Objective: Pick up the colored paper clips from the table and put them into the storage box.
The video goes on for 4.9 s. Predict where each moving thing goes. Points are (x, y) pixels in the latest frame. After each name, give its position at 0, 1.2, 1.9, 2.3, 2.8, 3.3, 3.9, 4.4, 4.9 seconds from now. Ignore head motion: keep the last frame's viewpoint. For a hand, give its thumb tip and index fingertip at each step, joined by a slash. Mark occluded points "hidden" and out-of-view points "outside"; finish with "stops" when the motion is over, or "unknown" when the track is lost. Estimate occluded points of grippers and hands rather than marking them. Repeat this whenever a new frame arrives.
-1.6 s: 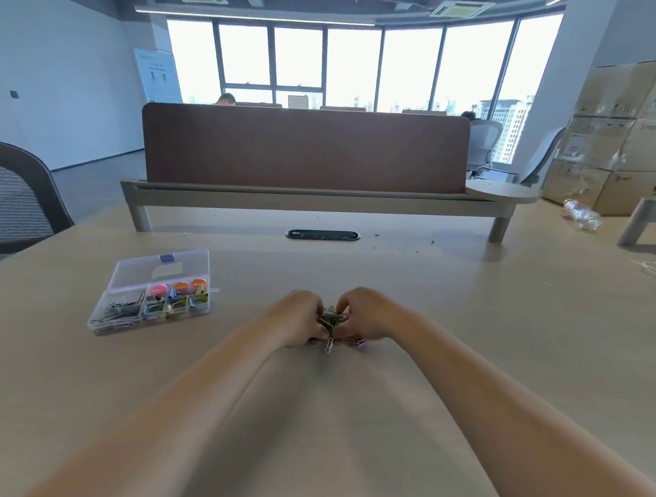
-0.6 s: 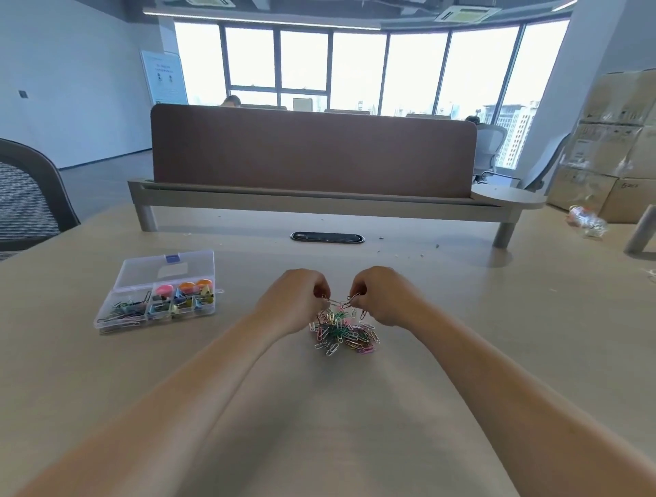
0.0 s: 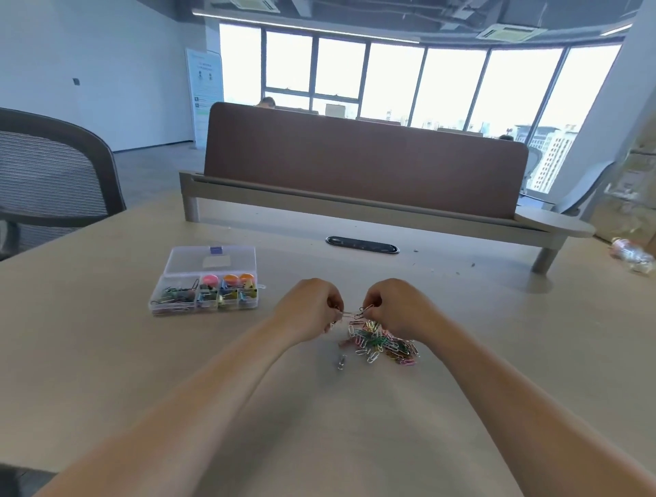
small bunch of paper clips: (352, 315) (188, 271) (183, 274) (174, 279) (170, 288) (175, 288) (175, 288) (185, 285) (163, 291)
left hand: (337, 311)/(339, 313) (173, 276)/(179, 277) (170, 275)/(171, 274) (158, 271)/(166, 273) (160, 272)/(165, 271) (160, 277)/(171, 272) (152, 272)/(168, 271) (168, 284)/(178, 284) (135, 277)/(150, 275)
right hand: (364, 308)/(364, 311) (194, 265)/(195, 267) (191, 269)/(191, 269) (184, 274)/(183, 275) (180, 280)/(179, 277) (191, 272)/(180, 273) (188, 275)/(177, 273) (195, 273)/(179, 272) (171, 282)/(156, 280)

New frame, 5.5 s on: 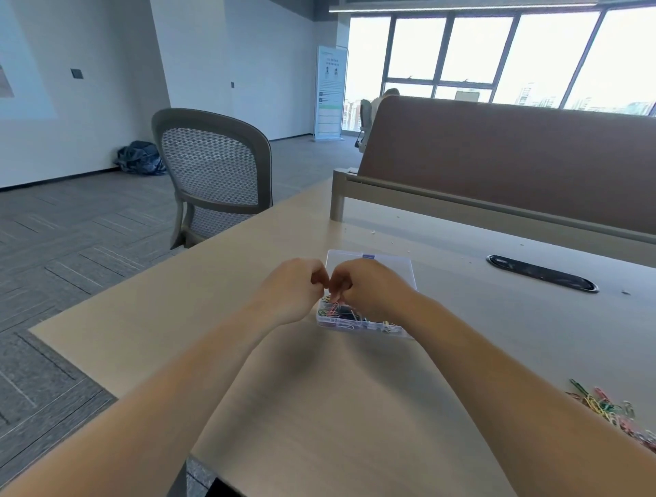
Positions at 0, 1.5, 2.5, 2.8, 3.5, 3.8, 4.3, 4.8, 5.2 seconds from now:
pile of colored paper clips: (613, 414) (613, 414) (612, 439) (601, 434) (598, 427) (608, 440) stops
small bunch of paper clips: hidden hidden hidden hidden hidden (629, 426) (638, 419) (637, 407) (560, 355)
left hand: (315, 286)/(328, 287) (600, 437)/(576, 400) (581, 433)/(595, 398) (581, 464)/(581, 399) (612, 425)/(595, 407) (604, 417)/(592, 419) (606, 394)/(606, 400) (599, 383)/(598, 390) (523, 336)/(520, 341)
right hand: (346, 289)/(329, 291) outside outside outside (629, 437)/(616, 410) (643, 432)/(645, 428) (652, 427)/(650, 424) (653, 414)/(654, 422) (568, 359)/(575, 367)

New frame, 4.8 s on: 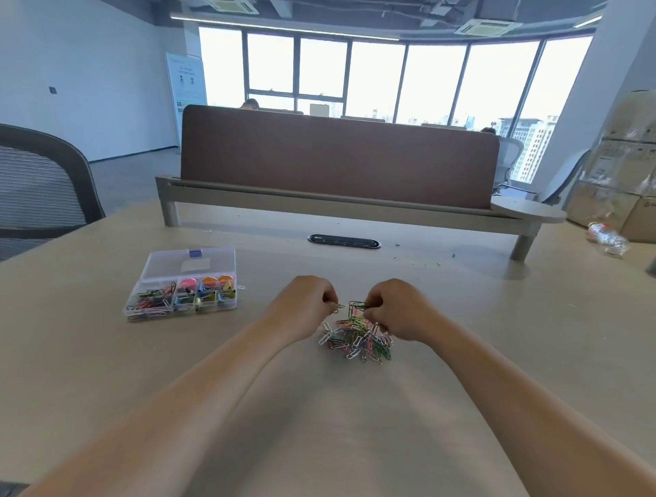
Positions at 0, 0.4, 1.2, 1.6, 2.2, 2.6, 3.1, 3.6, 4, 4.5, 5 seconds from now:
small bunch of paper clips: (354, 307) (305, 287) (164, 257) (160, 260) (150, 265) (150, 280) (149, 285) hidden hidden hidden hidden
left hand: (335, 300)/(336, 305) (284, 280)/(285, 285) (146, 262)/(150, 265) (152, 272)/(155, 273) (147, 268)/(144, 268) (142, 270)/(143, 268) (148, 260)/(152, 264) (268, 271)/(269, 277) (342, 317)/(340, 304) (342, 323)/(351, 323) (361, 360)/(344, 325)
right hand: (365, 310)/(367, 315) (314, 289)/(318, 293) (169, 259)/(172, 261) (163, 260)/(164, 262) (158, 268)/(159, 269) (157, 276)/(156, 271) (171, 262)/(163, 264) (283, 273)/(278, 277) (370, 309)/(358, 304) (378, 320)/(355, 325) (366, 366)/(375, 325)

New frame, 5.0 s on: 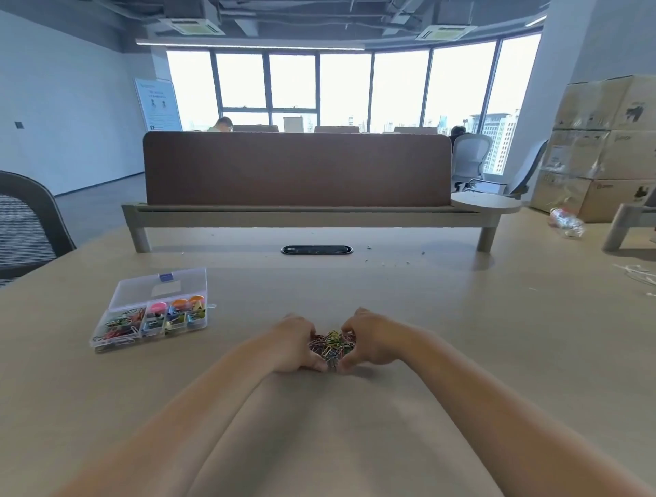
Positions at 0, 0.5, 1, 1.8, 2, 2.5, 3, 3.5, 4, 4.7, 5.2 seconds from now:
small bunch of paper clips: hidden (328, 336) (326, 323) (180, 295) (148, 288) (137, 295) (132, 297) (121, 301) (120, 313) (125, 317) hidden
left hand: (329, 364)/(313, 332) (322, 333)/(323, 331) (314, 321)/(314, 323) (162, 294)/(165, 296) (130, 291)/(133, 291) (122, 301)/(128, 300) (117, 300)/(128, 299) (103, 291)/(109, 289) (110, 301)/(116, 296) (111, 303)/(121, 305) (127, 289)/(130, 292)
right hand: (335, 370)/(344, 329) (336, 334)/(334, 331) (332, 325)/(335, 324) (190, 295)/(196, 295) (155, 290)/(161, 290) (140, 294)/(143, 293) (133, 299)/(136, 297) (121, 301)/(122, 299) (124, 306)/(119, 301) (132, 296)/(121, 300) (149, 288)/(140, 291)

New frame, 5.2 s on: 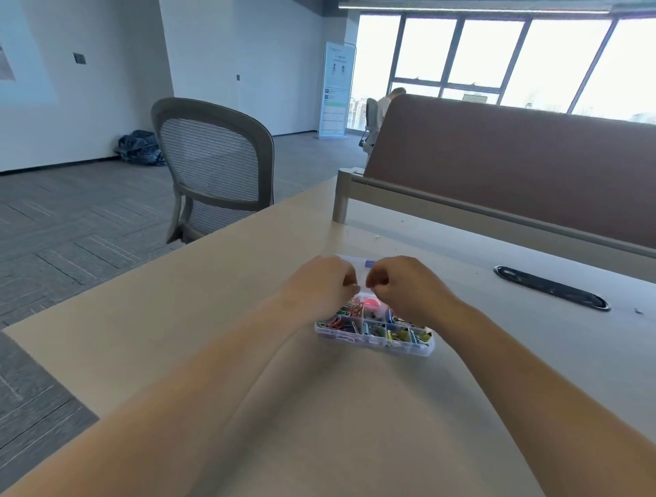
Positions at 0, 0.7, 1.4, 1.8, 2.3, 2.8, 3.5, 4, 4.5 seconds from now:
pile of colored paper clips: hidden outside (624, 477) (600, 464) (598, 471) (593, 466) stops
small bunch of paper clips: hidden hidden hidden hidden (655, 489) outside (612, 441) (459, 347) (373, 310)
left hand: (361, 279)/(357, 281) (644, 465)/(613, 430) (637, 478)/(634, 455) (610, 450)/(601, 422) (649, 491)/(639, 473) (645, 466)/(646, 467) (590, 424)/(579, 425) (427, 330)/(425, 331) (349, 302)/(349, 299)
right hand: (378, 283)/(365, 283) outside outside/(645, 452) outside/(617, 448) outside/(645, 466) outside (630, 451)/(650, 461) (468, 353)/(472, 352) (385, 312)/(393, 316)

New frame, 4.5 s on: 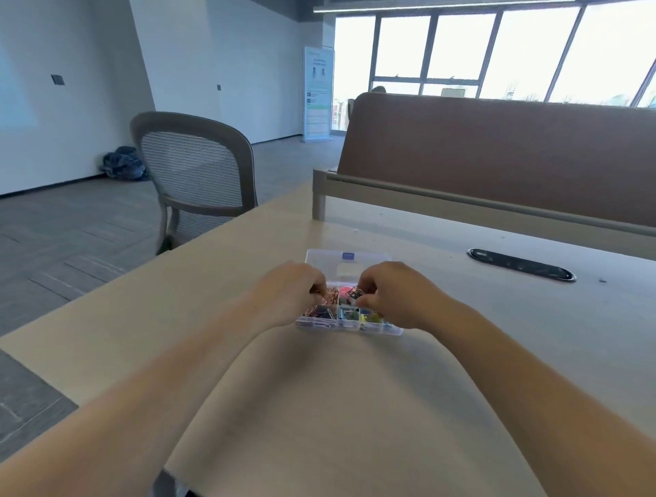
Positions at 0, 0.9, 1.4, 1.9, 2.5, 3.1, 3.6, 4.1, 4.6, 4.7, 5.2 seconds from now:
pile of colored paper clips: (562, 425) (562, 425) (562, 425) (562, 425) (562, 425) (562, 425) (562, 425) (544, 407) stops
small bunch of paper clips: (345, 295) (331, 297) (314, 302) (311, 303) (312, 305) (323, 312) hidden hidden hidden hidden hidden
left hand: (322, 290)/(323, 288) (314, 295)/(318, 295) (303, 297)/(306, 293) (300, 298)/(302, 296) (307, 299)/(313, 292) (320, 294)/(319, 294) (468, 329)/(454, 334) (550, 423)/(538, 398) (554, 413)/(546, 416) (573, 411)/(576, 418) (579, 422)/(565, 417)
right hand: (356, 297)/(364, 299) (336, 296)/(344, 295) (320, 306)/(331, 304) (319, 307)/(322, 299) (322, 303)/(319, 304) (335, 301)/(332, 305) (470, 337)/(467, 341) (652, 494)/outside outside outside (615, 469)/outside

